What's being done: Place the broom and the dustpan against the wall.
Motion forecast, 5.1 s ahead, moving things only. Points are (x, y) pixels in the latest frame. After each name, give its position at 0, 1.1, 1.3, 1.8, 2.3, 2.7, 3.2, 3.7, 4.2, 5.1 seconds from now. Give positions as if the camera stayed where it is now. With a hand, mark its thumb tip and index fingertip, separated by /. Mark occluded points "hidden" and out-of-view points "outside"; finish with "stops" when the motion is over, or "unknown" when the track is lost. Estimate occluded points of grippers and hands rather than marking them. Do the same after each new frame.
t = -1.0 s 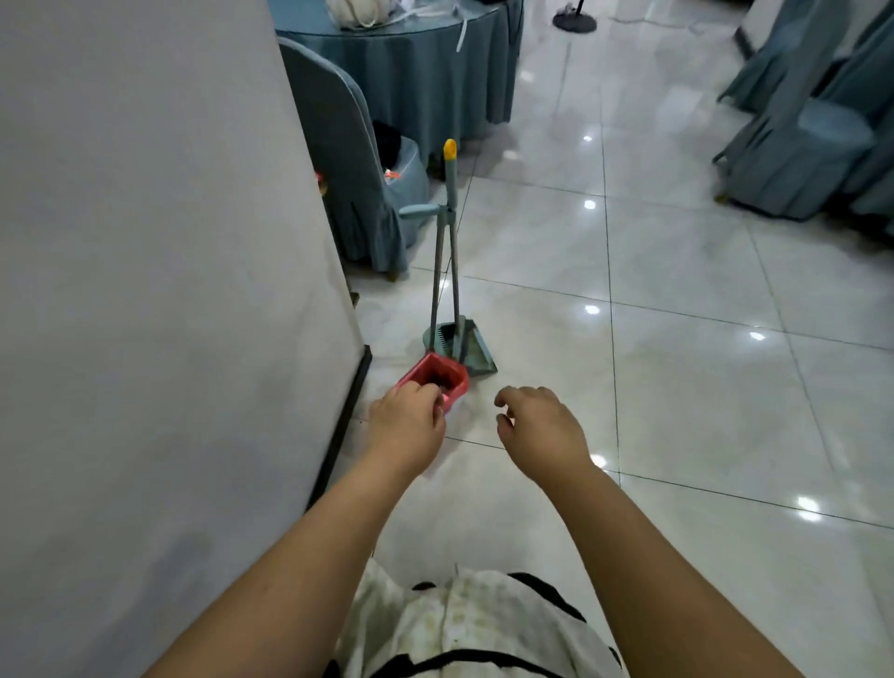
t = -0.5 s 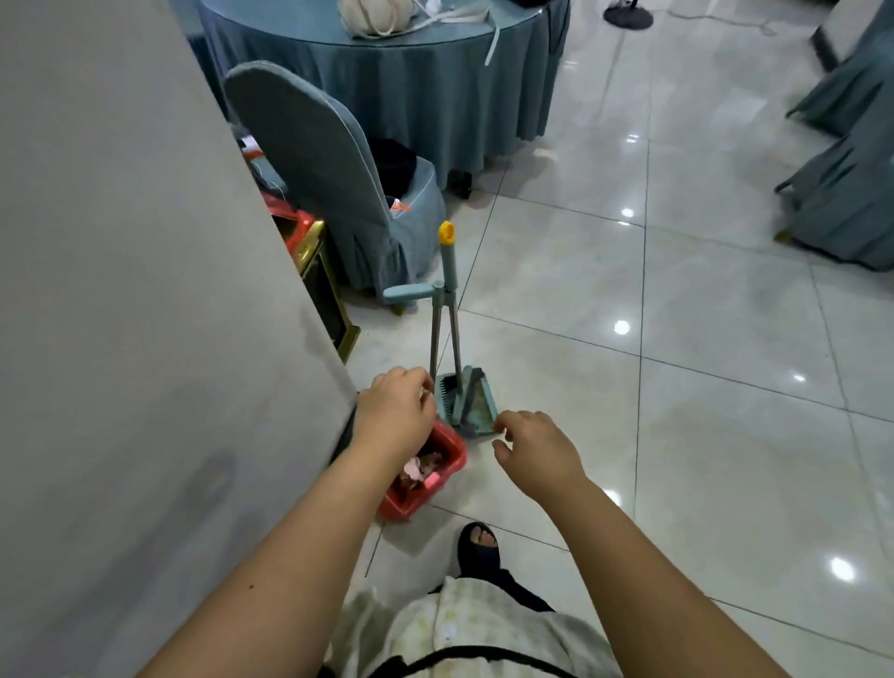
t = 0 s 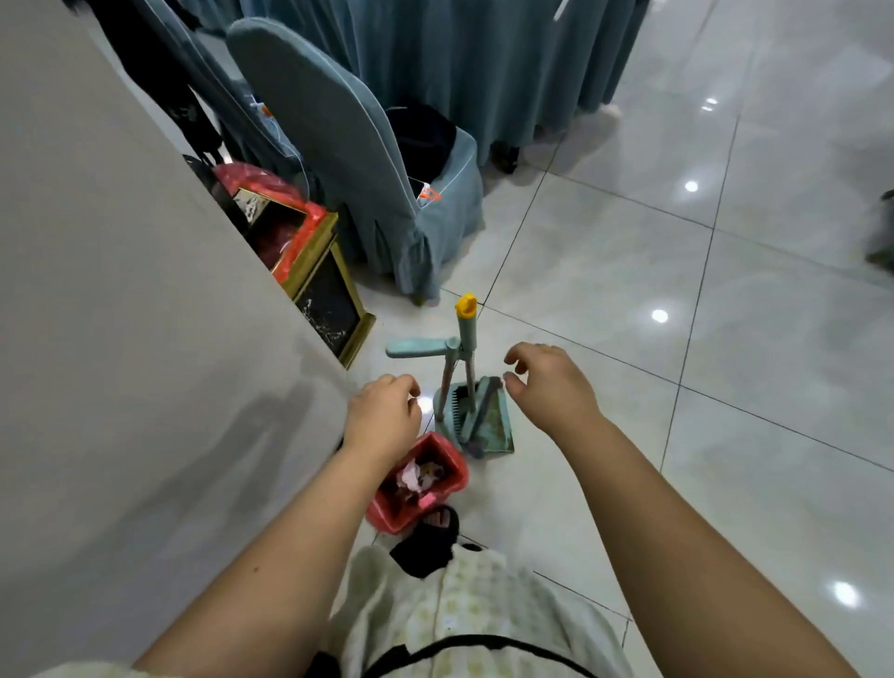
teal broom with yellow cap: (469, 366) (455, 390) (453, 381) (434, 373) (444, 362) (478, 356) (549, 358) (601, 511) outside outside
teal long-handled dustpan: (474, 417) (485, 415) (486, 411) (486, 403) (489, 401) (466, 424) (517, 414) (553, 512) (470, 628) outside
left hand: (413, 396)/(416, 387) (477, 358)/(460, 349) (472, 351)/(453, 346) (457, 337)/(431, 345) (442, 349)/(433, 338) (462, 354)/(453, 336) (525, 349)/(524, 324) (529, 507)/(566, 494) outside outside
right hand: (510, 370)/(509, 358) (484, 378)/(470, 365) (477, 373)/(468, 357) (430, 367)/(448, 346) (440, 365)/(447, 346) (480, 355)/(477, 342) (537, 367)/(552, 344) (582, 550)/(604, 531) outside outside

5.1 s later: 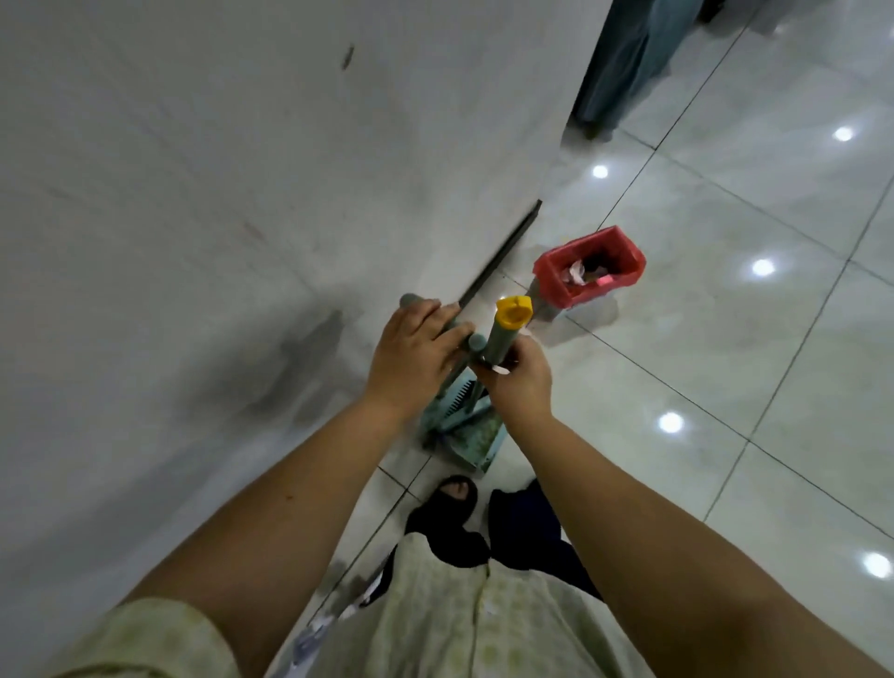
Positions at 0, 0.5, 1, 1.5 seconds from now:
teal broom with yellow cap: (493, 358) (420, 362) (403, 369) (401, 371)
teal long-handled dustpan: (464, 424) (412, 416) (394, 412) (392, 423)
left hand: (459, 345)/(464, 327) (389, 349)/(394, 325) (371, 348)/(379, 329) (370, 364)/(374, 336)
right hand: (471, 358)/(490, 351) (406, 366)/(421, 353) (392, 374)/(409, 364) (390, 378)/(399, 366)

